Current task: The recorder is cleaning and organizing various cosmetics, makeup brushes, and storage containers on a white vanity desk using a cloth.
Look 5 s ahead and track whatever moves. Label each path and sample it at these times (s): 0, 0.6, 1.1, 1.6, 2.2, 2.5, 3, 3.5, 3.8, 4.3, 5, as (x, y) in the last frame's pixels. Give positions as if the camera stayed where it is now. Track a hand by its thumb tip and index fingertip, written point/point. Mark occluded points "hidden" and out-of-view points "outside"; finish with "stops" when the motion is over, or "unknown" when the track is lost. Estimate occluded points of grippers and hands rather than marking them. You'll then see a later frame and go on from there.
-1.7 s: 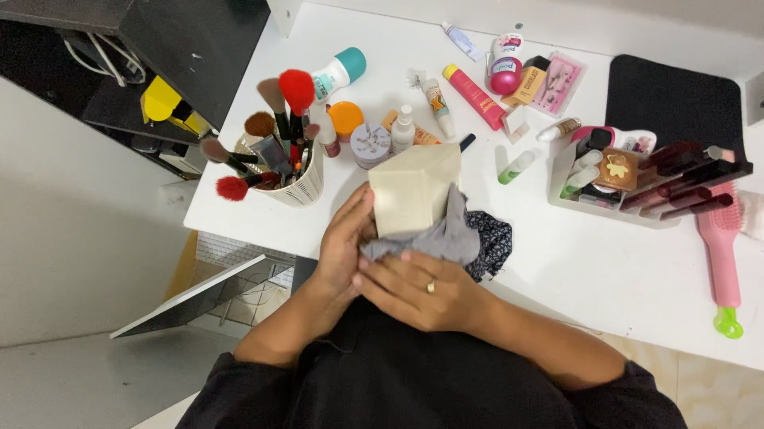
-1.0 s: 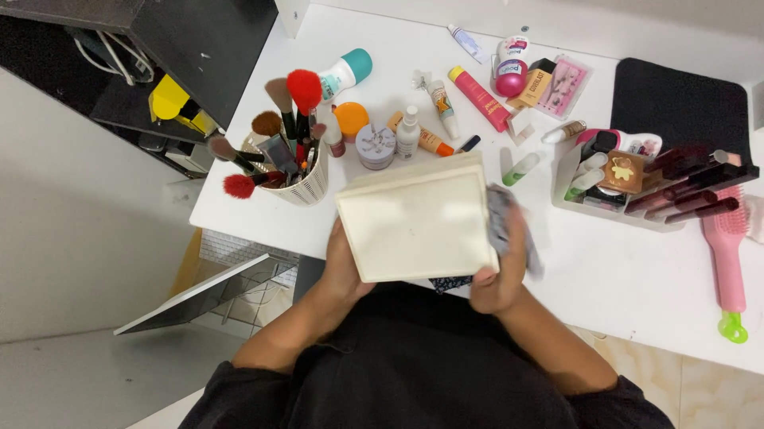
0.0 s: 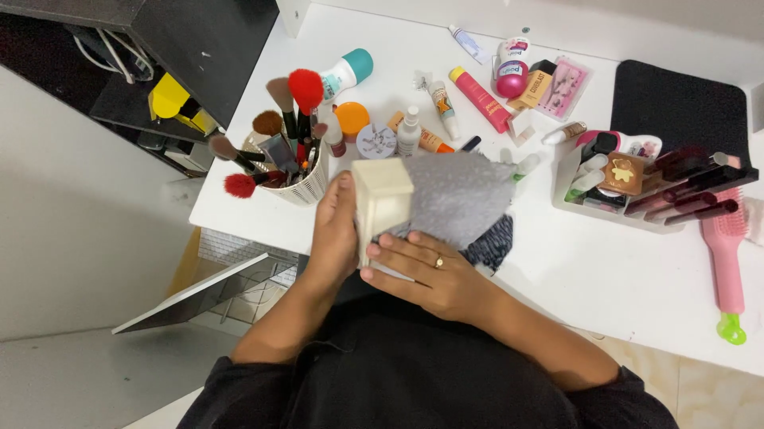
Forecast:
cream rectangular plastic box: (384, 209) (401, 199) (410, 220) (426, 242) (386, 230) (398, 218) (450, 210) (453, 184) (459, 181) stops
grey cloth with dark floral pattern: (460, 205) (459, 213) (481, 189) (448, 190) (504, 226) (503, 226) (565, 249) (514, 246) (532, 223) (508, 243) (508, 220)
round powder jar with lilac lid: (376, 143) (376, 143) (376, 143) (376, 143) (376, 143) (376, 143) (376, 143) (376, 143) (376, 143) (383, 145) (401, 186)
left hand: (347, 177)/(374, 182) (383, 200)/(389, 183) (354, 184)/(380, 182) (351, 198)/(374, 226) (362, 247)/(338, 233) (380, 247)/(353, 235) (421, 251)/(412, 250) (420, 224)/(422, 216) (396, 184)/(393, 160) (394, 177)/(371, 121) (405, 210)/(388, 156)
right hand: (394, 280)/(367, 270) (381, 291)/(350, 290) (448, 242)/(436, 214) (519, 235)/(462, 206) (566, 210)/(575, 208) (473, 245)/(482, 220) (565, 236)/(572, 218) (519, 235)/(497, 197) (536, 210)/(554, 196) (508, 247)/(518, 241) (527, 233)/(531, 197)

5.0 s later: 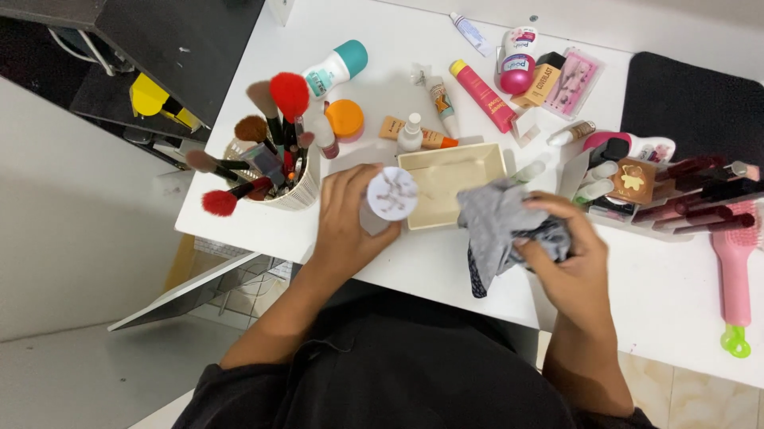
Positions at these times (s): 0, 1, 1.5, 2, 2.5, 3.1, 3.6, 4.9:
grey cloth with dark floral pattern: (504, 232) (459, 236) (521, 273) (484, 264) (485, 243) (473, 244) (474, 242) (497, 238)
round powder jar with lilac lid: (392, 194) (421, 264) (430, 241) (449, 211) (454, 208) (456, 213) stops
left hand: (396, 220)/(377, 165) (420, 280)/(386, 169) (417, 272)/(440, 204) (440, 238)/(460, 173) (457, 230)/(465, 166) (463, 243)/(471, 175) (467, 244)/(465, 175) (468, 241)/(459, 175)
right hand: (524, 245)/(528, 208) (466, 275)/(440, 266) (519, 243)/(520, 227) (478, 236)/(465, 196) (481, 224)/(478, 188) (476, 232)/(471, 207) (476, 233)/(469, 203) (497, 226)/(508, 210)

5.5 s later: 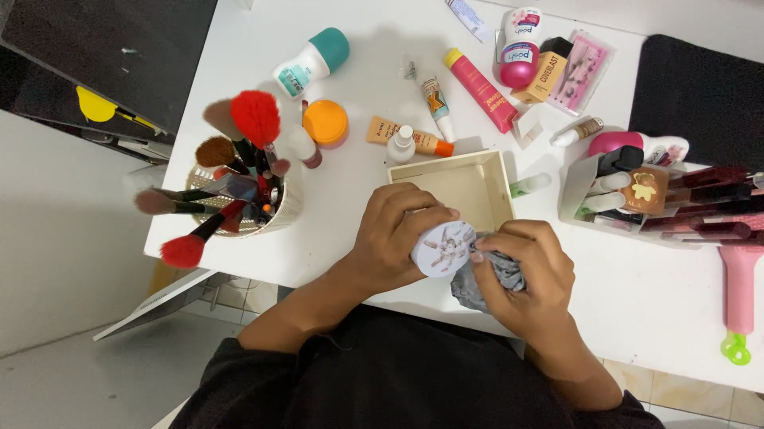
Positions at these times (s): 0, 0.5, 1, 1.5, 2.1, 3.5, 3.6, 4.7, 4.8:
grey cloth with dark floral pattern: (486, 276) (464, 284) (455, 290) (458, 291) (485, 288) (483, 267) (481, 267) (494, 294) (495, 296)
round powder jar with lilac lid: (443, 249) (441, 253) (441, 257) (443, 261) (441, 255) (443, 254) (444, 253) (430, 239) (433, 240)
left hand: (461, 247)/(453, 211) (457, 255)/(454, 216) (460, 270)/(455, 220) (462, 274)/(457, 223) (462, 274)/(452, 218) (450, 238)/(468, 223) (451, 238)/(468, 223) (453, 239)/(440, 202) (453, 241)/(442, 203)
right hand: (473, 248)/(488, 240) (465, 268)/(458, 243) (461, 273)/(456, 253) (462, 273)/(455, 250) (492, 272)/(483, 255) (461, 250)/(473, 250) (461, 249)/(475, 247) (468, 266)/(480, 261) (465, 263)/(473, 250)

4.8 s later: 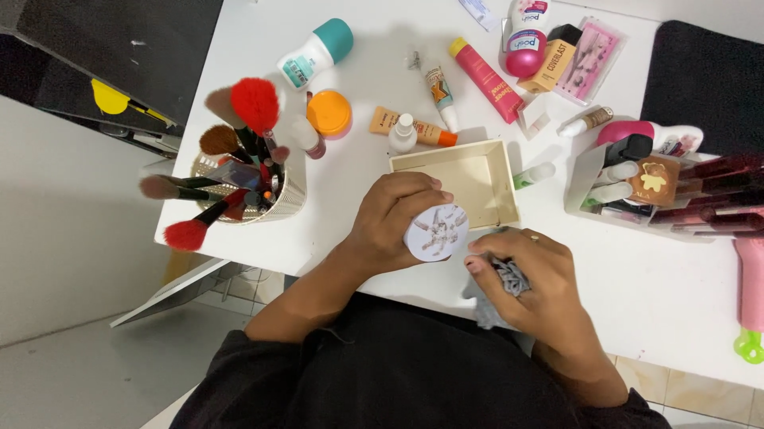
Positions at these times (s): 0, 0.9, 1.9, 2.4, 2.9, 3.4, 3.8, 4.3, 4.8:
grey cloth with dark floral pattern: (499, 290) (469, 273) (470, 272) (464, 271) (457, 273) (458, 277) (459, 275) (614, 236) (558, 133)
round powder jar with lilac lid: (436, 232) (443, 236) (449, 244) (441, 232) (443, 239) (439, 233) (444, 237) (423, 207) (436, 154)
left hand: (457, 234)/(444, 195) (462, 228)/(458, 201) (463, 240)/(465, 210) (458, 244)/(452, 199) (458, 251)/(459, 207) (454, 251)/(452, 200) (459, 251)/(458, 205) (450, 223)/(435, 174) (462, 180)/(439, 102)
right hand: (469, 256)/(477, 243) (467, 252)/(459, 240) (479, 243)/(469, 226) (472, 242)/(458, 226) (472, 239)/(458, 224) (467, 243)/(456, 223) (467, 230)/(461, 223) (573, 145)/(595, 118) (539, 66)/(521, 36)

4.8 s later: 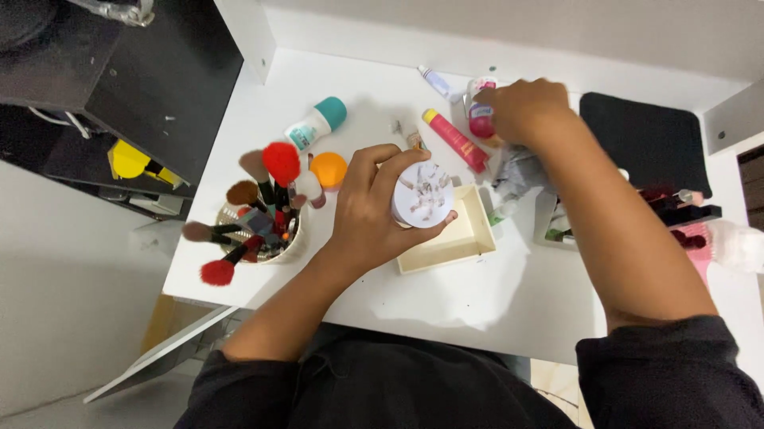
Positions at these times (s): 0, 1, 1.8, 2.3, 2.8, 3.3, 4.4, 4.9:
grey cloth with dark floral pattern: (521, 176) (574, 198) (532, 251) (552, 258) (458, 280) (452, 282) (456, 289) (463, 249)
round powder jar with lilac lid: (423, 195) (403, 224) (432, 234) (443, 230) (444, 244) (423, 226) (438, 245) (436, 227)
Posh roll-on deodorant with pink cap: (482, 110) (547, 133) (526, 207) (526, 214) stops
left hand: (445, 216)/(422, 155) (422, 250)/(399, 195) (449, 257)/(434, 209) (452, 253)/(444, 198) (451, 263)/(442, 207) (439, 266)/(404, 188) (434, 270)/(445, 203) (392, 230)/(420, 190)
right hand: (498, 124)/(481, 102) (532, 151)/(554, 111) (515, 208)/(541, 189) (553, 227)/(581, 216) (473, 259)/(487, 240) (478, 274)/(480, 258) (471, 265)/(476, 226) (428, 271)/(411, 254)

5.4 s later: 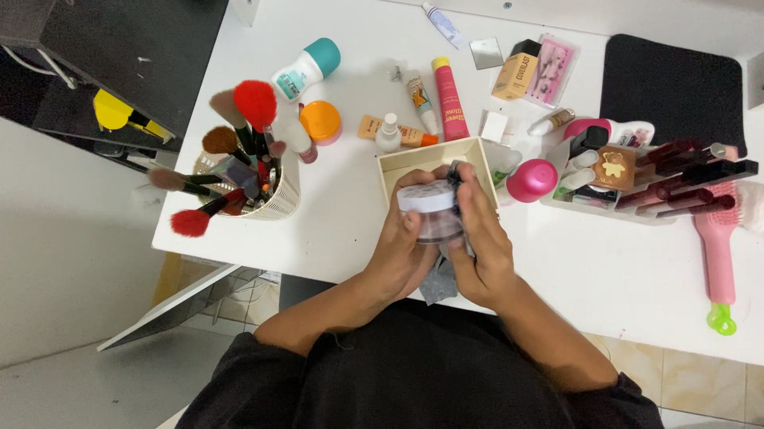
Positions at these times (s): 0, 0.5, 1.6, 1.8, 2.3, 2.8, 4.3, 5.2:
grey cloth with dark floral pattern: (445, 265) (468, 217) (453, 229) (447, 231) (462, 257) (459, 256) (443, 265) (443, 265)
round powder jar with lilac lid: (431, 211) (437, 197) (425, 192) (414, 189) (438, 195) (443, 207) (431, 242) (430, 241)
left hand: (407, 214)/(436, 172) (382, 188)/(433, 178) (403, 203)/(441, 194) (386, 190)/(431, 184) (451, 234)/(399, 157) (444, 233)/(440, 178) (445, 236)/(443, 209) (444, 237)/(444, 208)
right hand: (455, 234)/(463, 183) (424, 249)/(409, 230) (426, 257)/(428, 218) (427, 266)/(415, 230) (519, 240)/(502, 245) (505, 235)/(494, 218) (439, 251)/(437, 238) (441, 251)/(440, 235)

